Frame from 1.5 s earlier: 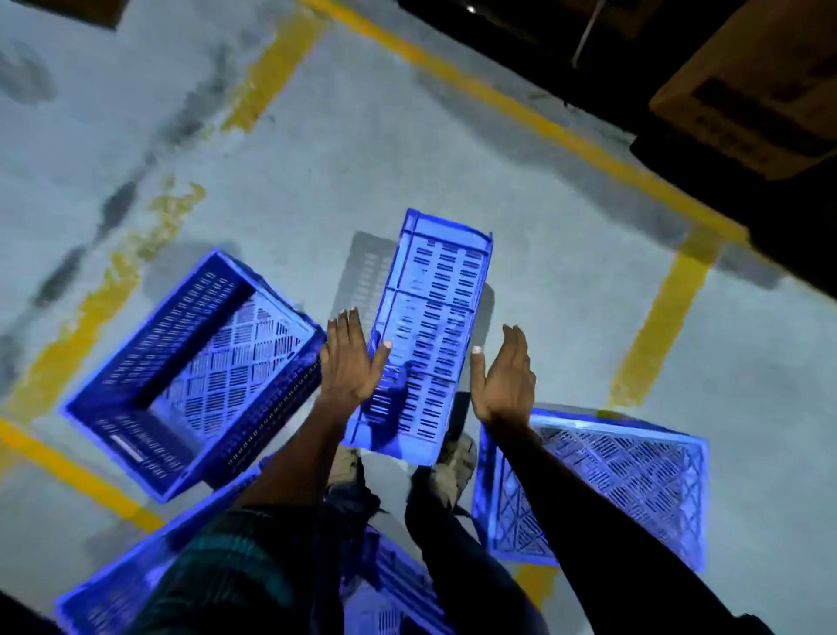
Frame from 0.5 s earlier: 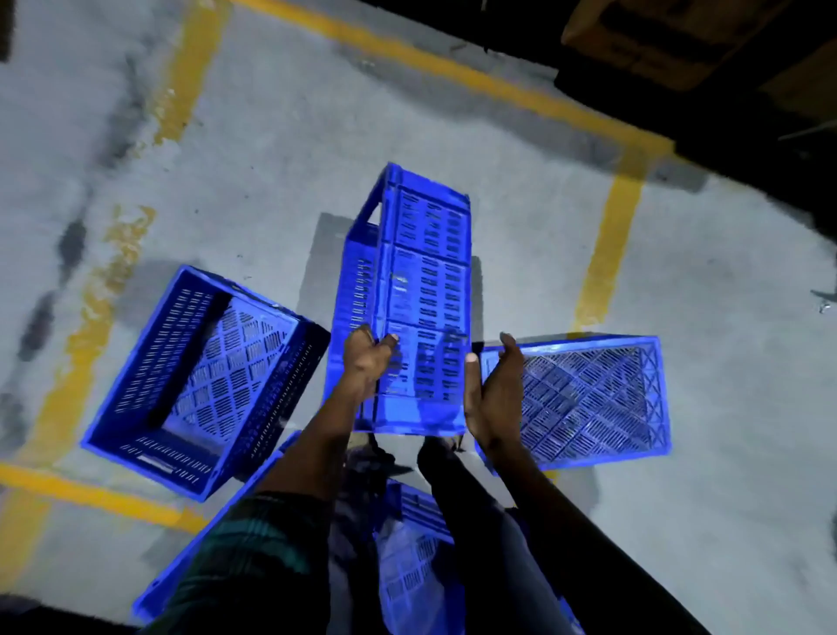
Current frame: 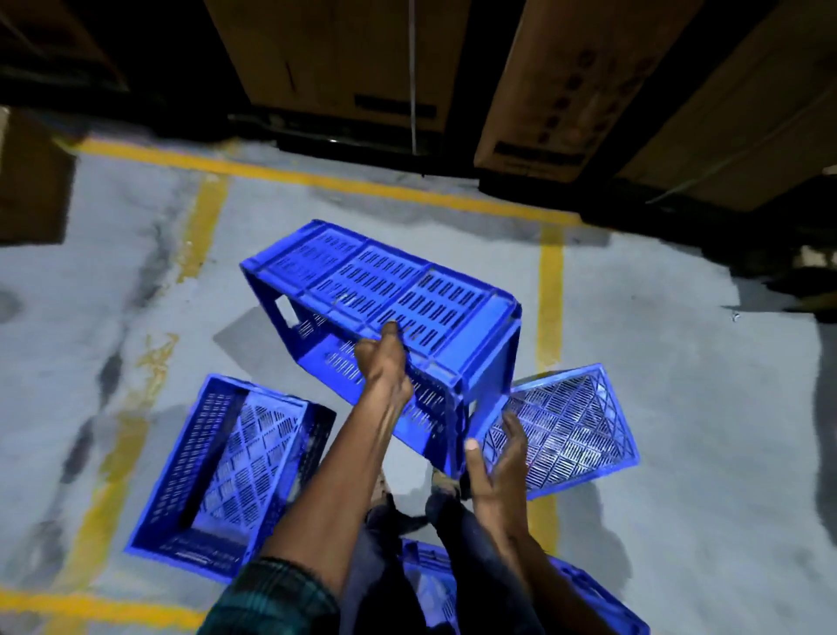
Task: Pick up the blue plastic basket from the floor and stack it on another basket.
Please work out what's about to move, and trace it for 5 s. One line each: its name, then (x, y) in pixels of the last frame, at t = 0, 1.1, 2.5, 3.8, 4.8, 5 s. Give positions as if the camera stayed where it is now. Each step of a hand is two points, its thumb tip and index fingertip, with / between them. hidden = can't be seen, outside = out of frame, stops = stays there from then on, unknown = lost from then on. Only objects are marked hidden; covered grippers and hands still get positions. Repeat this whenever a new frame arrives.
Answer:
blue plastic basket with solid bottom: (386, 334) (393, 367) (443, 221) (464, 222) (450, 230) (450, 230)
left hand: (394, 324)/(388, 338) (264, 393)/(222, 390) (313, 142)/(301, 158) (412, 190)/(403, 194) (446, 192)/(437, 191) (468, 203)/(465, 202)
right hand: (470, 437)/(503, 413) (529, 389)/(550, 447) (584, 194)/(586, 193) (523, 208)/(528, 209) (515, 217)/(523, 221) (514, 231)/(527, 233)

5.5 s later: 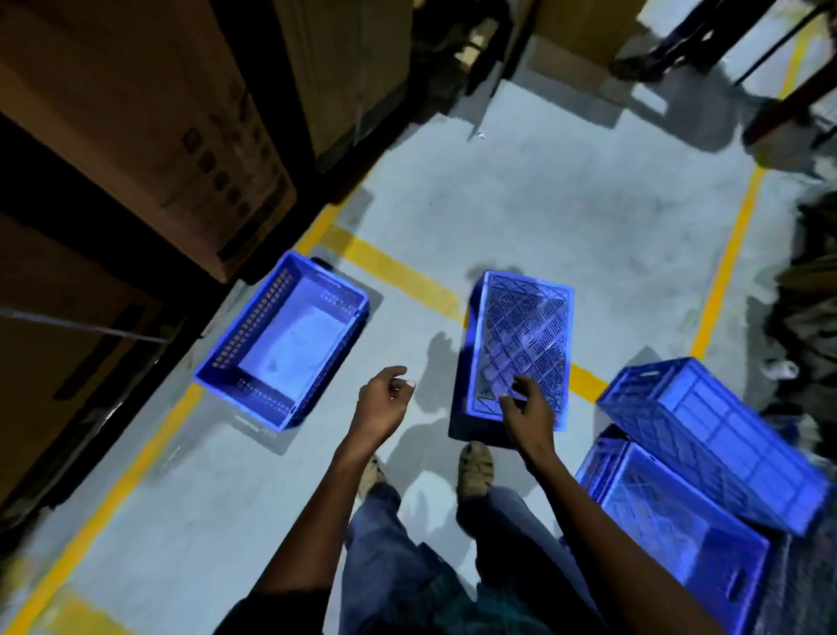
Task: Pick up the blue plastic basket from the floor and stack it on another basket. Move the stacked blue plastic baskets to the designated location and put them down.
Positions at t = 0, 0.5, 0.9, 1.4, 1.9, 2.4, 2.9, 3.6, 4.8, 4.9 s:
blue plastic basket with lattice bottom: (519, 351) (519, 351) (525, 347) (520, 343) (536, 367) (538, 366) (539, 340) (532, 384) (455, 389) (447, 387)
left hand: (409, 385)/(407, 376) (515, 398)/(506, 395) (495, 392)/(481, 388) (491, 393)/(477, 397) (503, 365)/(487, 372) (518, 318)/(494, 313) (508, 319)/(493, 303) (479, 387)/(442, 381) (286, 387)/(288, 405) (267, 392)/(272, 414)
right hand: (500, 397)/(511, 381) (592, 424)/(598, 415) (563, 418)/(573, 416) (557, 408)/(565, 417) (596, 398)/(613, 397) (587, 367)/(610, 353) (526, 375)/(538, 364) (565, 388)/(577, 392) (648, 386)/(651, 415) (624, 358)/(618, 380)

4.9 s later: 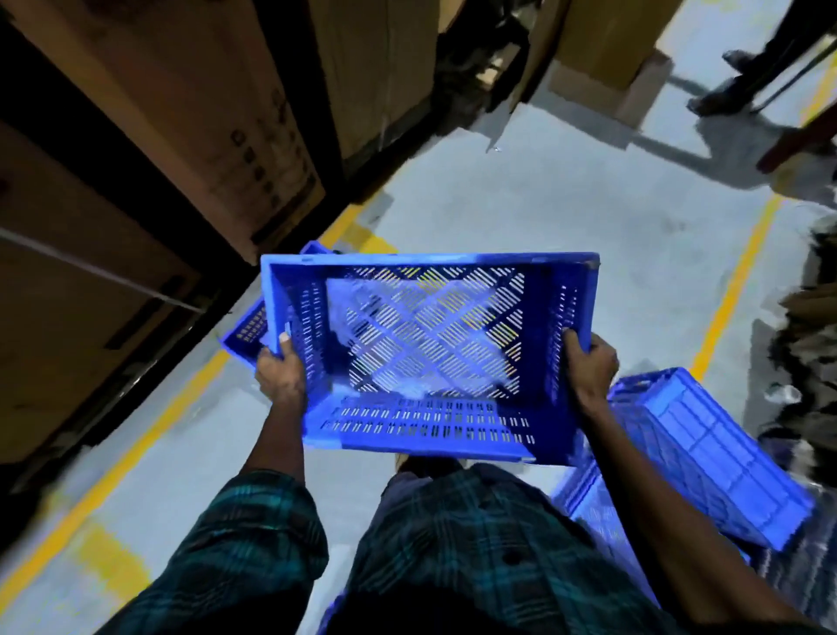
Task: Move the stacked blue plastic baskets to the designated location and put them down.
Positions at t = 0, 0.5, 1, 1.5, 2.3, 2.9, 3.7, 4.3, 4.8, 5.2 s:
blue plastic basket with lattice bottom: (429, 354) (324, 309) (266, 276) (283, 289) (279, 290) (272, 299) (280, 303) (279, 289) (281, 289) (274, 297)
left hand: (277, 335)/(279, 357) (184, 359)/(199, 385) (167, 340)/(191, 363) (222, 343)/(239, 367) (234, 348)/(235, 361) (232, 363)/(221, 377) (240, 364)/(232, 380) (242, 349)/(231, 363) (254, 342)/(234, 367) (272, 307)/(258, 322)
right hand: (566, 324)/(564, 345) (421, 237)/(429, 243) (332, 206)/(344, 207) (328, 236)/(337, 229) (339, 242)/(332, 230) (332, 253)/(321, 238) (343, 259)/(339, 250) (343, 248)/(339, 241) (342, 256)/(334, 242) (341, 255)/(341, 238)

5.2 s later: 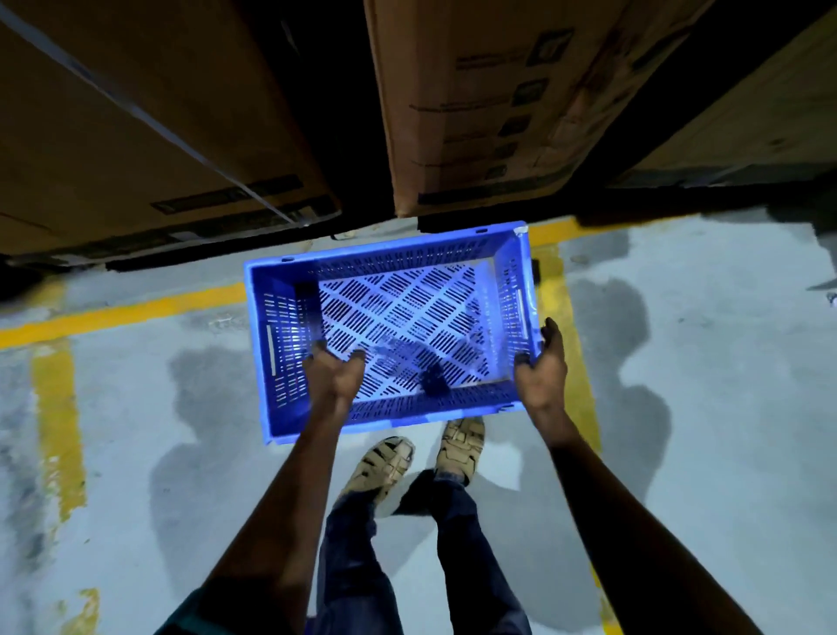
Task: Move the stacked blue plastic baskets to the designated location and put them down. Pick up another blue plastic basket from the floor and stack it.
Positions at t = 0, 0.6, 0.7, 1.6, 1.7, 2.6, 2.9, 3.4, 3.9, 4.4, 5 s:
left hand: (367, 350)/(334, 347) outside/(589, 582) outside unknown
right hand: (520, 359)/(543, 327) outside outside unknown

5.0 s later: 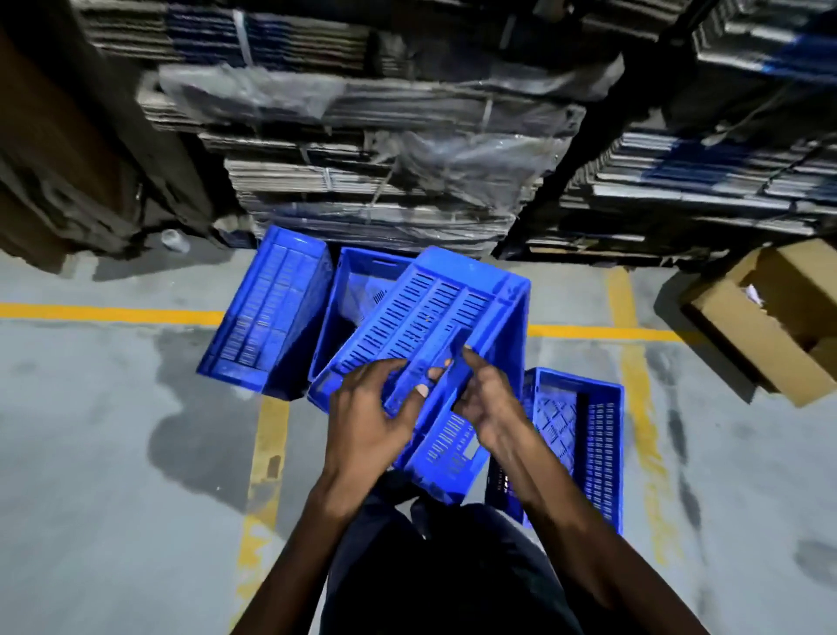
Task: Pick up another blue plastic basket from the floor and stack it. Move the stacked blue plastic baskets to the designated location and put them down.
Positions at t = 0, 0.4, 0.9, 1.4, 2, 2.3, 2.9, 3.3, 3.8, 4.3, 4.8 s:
blue plastic basket with lattice bottom: (425, 367) (413, 335) (407, 346) (411, 509) outside outside outside outside outside outside outside
left hand: (421, 389)/(401, 364) (355, 397)/(339, 350) (343, 392)/(343, 351) (351, 627)/(334, 588) outside outside outside outside outside outside outside
right hand: (460, 351)/(444, 363) (417, 323)/(407, 329) (432, 371)/(405, 301) (429, 520)/(412, 497) outside outside outside outside outside outside outside

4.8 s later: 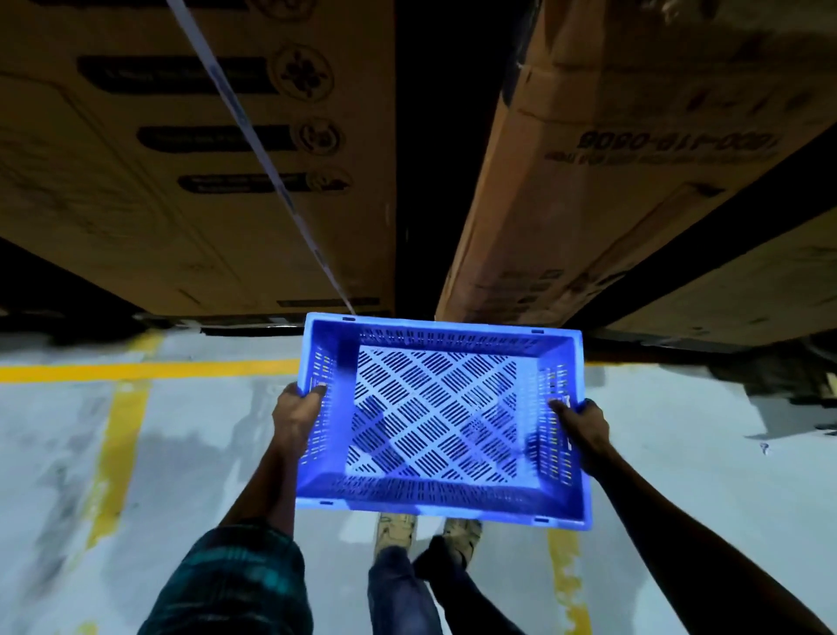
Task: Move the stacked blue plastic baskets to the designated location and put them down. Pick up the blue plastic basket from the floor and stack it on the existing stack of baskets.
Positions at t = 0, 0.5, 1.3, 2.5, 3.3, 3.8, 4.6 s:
left hand: (328, 386)/(321, 394) (335, 398)/(321, 404) (348, 405)/(325, 405) (347, 534)/(322, 497) outside outside outside
right hand: (547, 401)/(561, 415) (545, 398)/(557, 408) (526, 408)/(563, 389) (440, 528)/(451, 492) outside outside outside

